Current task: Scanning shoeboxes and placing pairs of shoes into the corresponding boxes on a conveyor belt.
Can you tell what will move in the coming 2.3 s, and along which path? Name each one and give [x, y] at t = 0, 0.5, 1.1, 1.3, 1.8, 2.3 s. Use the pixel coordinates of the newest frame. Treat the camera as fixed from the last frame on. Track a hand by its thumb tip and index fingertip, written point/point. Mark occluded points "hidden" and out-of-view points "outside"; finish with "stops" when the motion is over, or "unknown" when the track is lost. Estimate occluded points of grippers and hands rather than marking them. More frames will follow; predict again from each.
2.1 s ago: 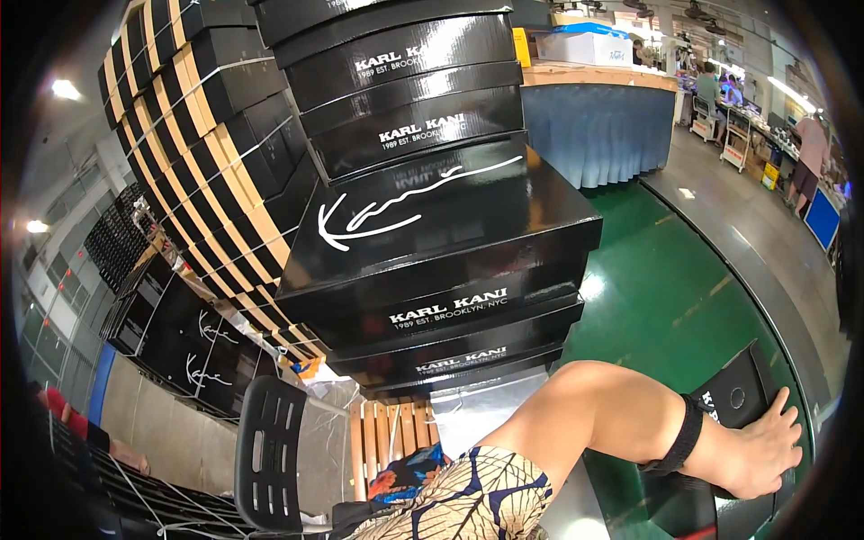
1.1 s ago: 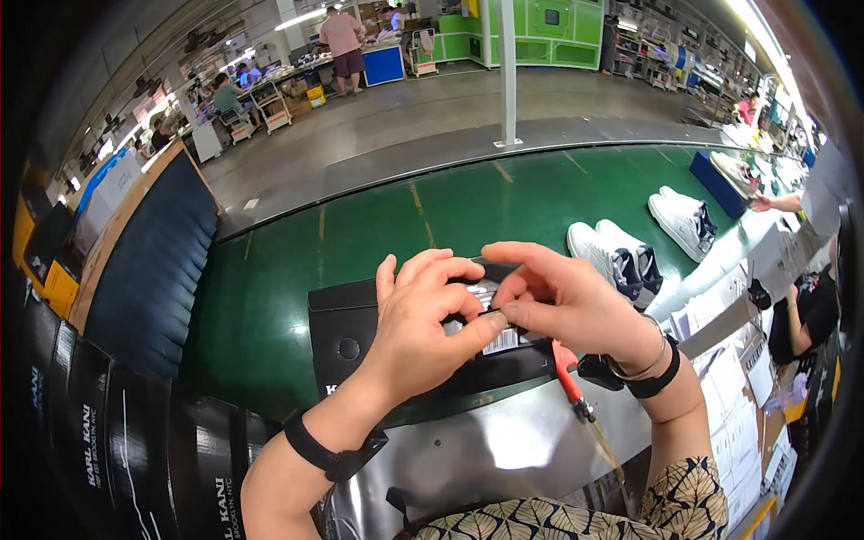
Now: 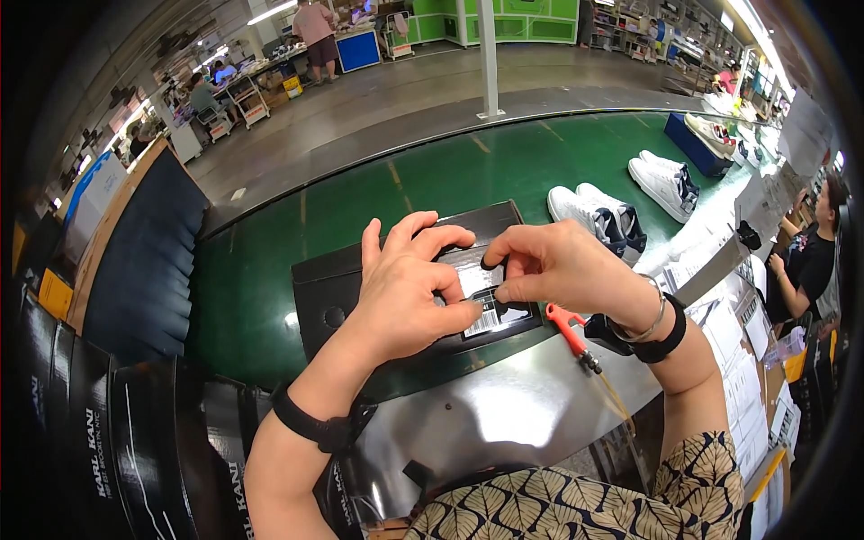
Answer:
black Karl Kani shoebox: [405, 290] [402, 290] [399, 305] [398, 292] [439, 239] [423, 235]
pair of white and navy sneakers: [597, 219] [597, 219] [597, 219] [597, 219] [586, 234] [587, 234]
barcode label sticker: [486, 297] [463, 308] [439, 320] [425, 288] [453, 293] [470, 296]
left hand: [468, 318]/[445, 317] [427, 349]/[416, 232] [389, 294]/[374, 230] [367, 239]/[349, 206] [442, 316]/[432, 285] [430, 326]/[425, 291]
right hand: [506, 295]/[500, 267] [410, 323]/[396, 265] [498, 270]/[503, 228] [572, 278]/[575, 253] [612, 266]/[606, 252] [615, 268]/[611, 245]

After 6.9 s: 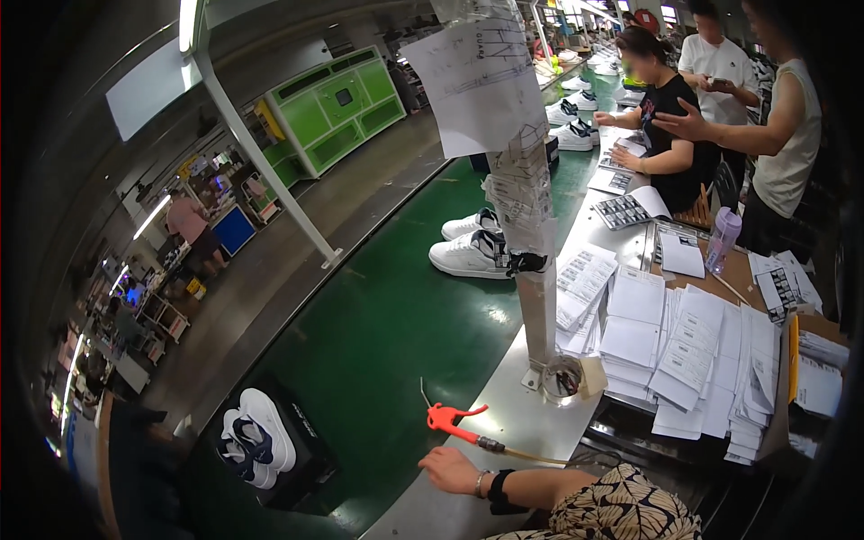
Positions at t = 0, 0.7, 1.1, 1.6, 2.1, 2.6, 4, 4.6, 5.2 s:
black Karl Kani shoebox: hidden [204, 369] [322, 394] [326, 397] [334, 442] [312, 455] [285, 432] [295, 404] [300, 407]
right hand: [432, 472]/[423, 465] [430, 471]/[420, 461] [430, 471]/[420, 461] [428, 471]/[423, 462] [430, 482]/[419, 476] [424, 477]/[412, 473] [447, 426]/[442, 428] [475, 315]/[477, 307] [491, 288]/[483, 274]

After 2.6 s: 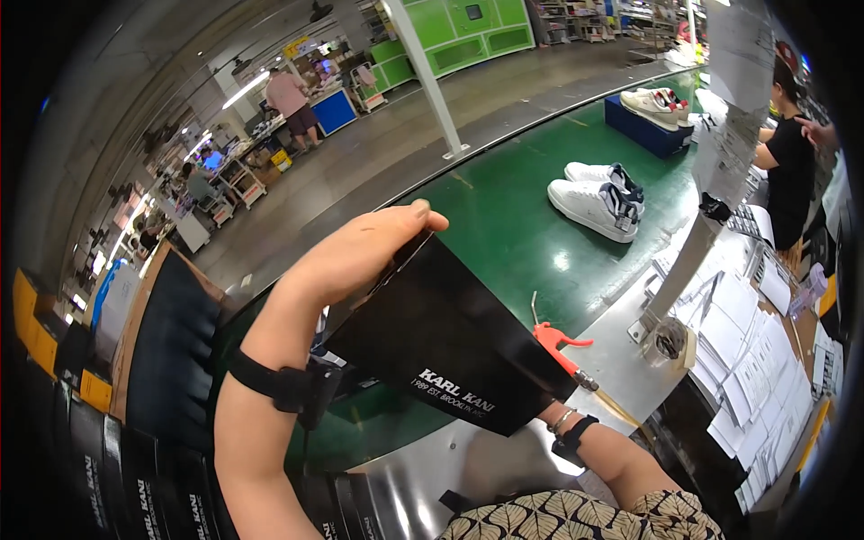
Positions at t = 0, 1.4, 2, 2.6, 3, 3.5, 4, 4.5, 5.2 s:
black Karl Kani shoebox: [445, 337] [391, 307] [418, 281] [435, 284] [421, 293] [414, 309] [407, 313] [401, 317] [394, 326]
barcode label sticker: hidden hidden hidden hidden [548, 204] [493, 295] [489, 302] [478, 308] [471, 319]
left hand: [427, 219]/[435, 226] [398, 268]/[375, 245] [399, 246]/[380, 215] [410, 273]/[402, 241] [464, 333]/[439, 267] [468, 312]/[449, 315] [454, 319]/[440, 327] [446, 330]/[424, 309] [428, 316]/[409, 278]
right hand: [499, 397]/[487, 389] [538, 351]/[530, 352] [600, 252]/[602, 246] [617, 234]/[613, 217] [560, 205]/[556, 195] [503, 278]/[499, 272] [490, 290]/[483, 256] [481, 291]/[481, 246] [466, 314]/[478, 264]

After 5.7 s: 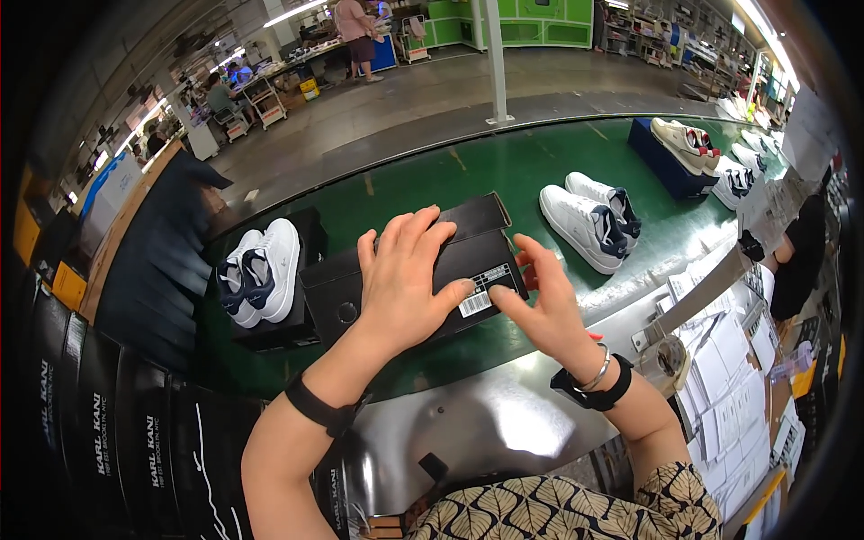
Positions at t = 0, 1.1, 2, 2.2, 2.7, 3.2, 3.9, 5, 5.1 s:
black Karl Kani shoebox: [412, 277] [443, 339] [388, 265] stops
pair of white and navy sneakers: [590, 221] [590, 221] [576, 221] [575, 222] [541, 220] [405, 221] [449, 266] stops
barcode label sticker: [485, 290] hidden [458, 314] [458, 314] [458, 314] hidden hidden hidden hidden
left hand: [453, 276]/[447, 230] [474, 428]/[492, 413] [482, 386]/[472, 367] [486, 383]/[474, 367] [493, 380]/[483, 367] [486, 378]/[478, 369] [475, 373]/[467, 374] [472, 382]/[470, 370] [473, 383]/[470, 370]
right hand: [499, 294]/[518, 240] [561, 336]/[555, 318] [605, 239]/[609, 226] [601, 250]/[609, 225] [571, 229]/[576, 226] [402, 243]/[404, 239] [475, 360]/[476, 348] [475, 367]/[472, 357] [475, 368]/[472, 358]

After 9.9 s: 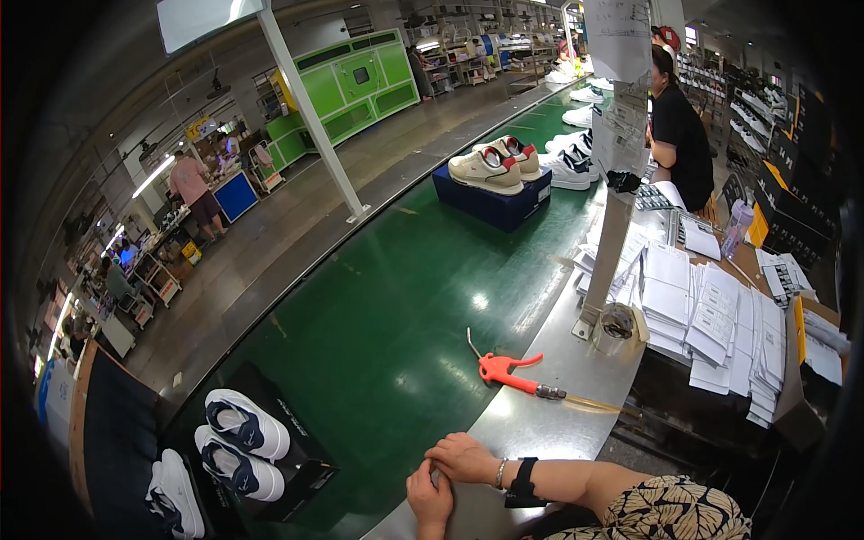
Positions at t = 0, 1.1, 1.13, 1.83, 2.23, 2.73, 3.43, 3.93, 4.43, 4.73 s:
right hand: [435, 464]/[431, 457] [438, 463]/[434, 458] [438, 463]/[434, 458] [441, 464]/[436, 460] [443, 461]/[436, 456] [452, 453]/[448, 452] [454, 448]/[452, 448] [456, 448]/[452, 447] [457, 446]/[454, 444] [461, 443]/[457, 441]

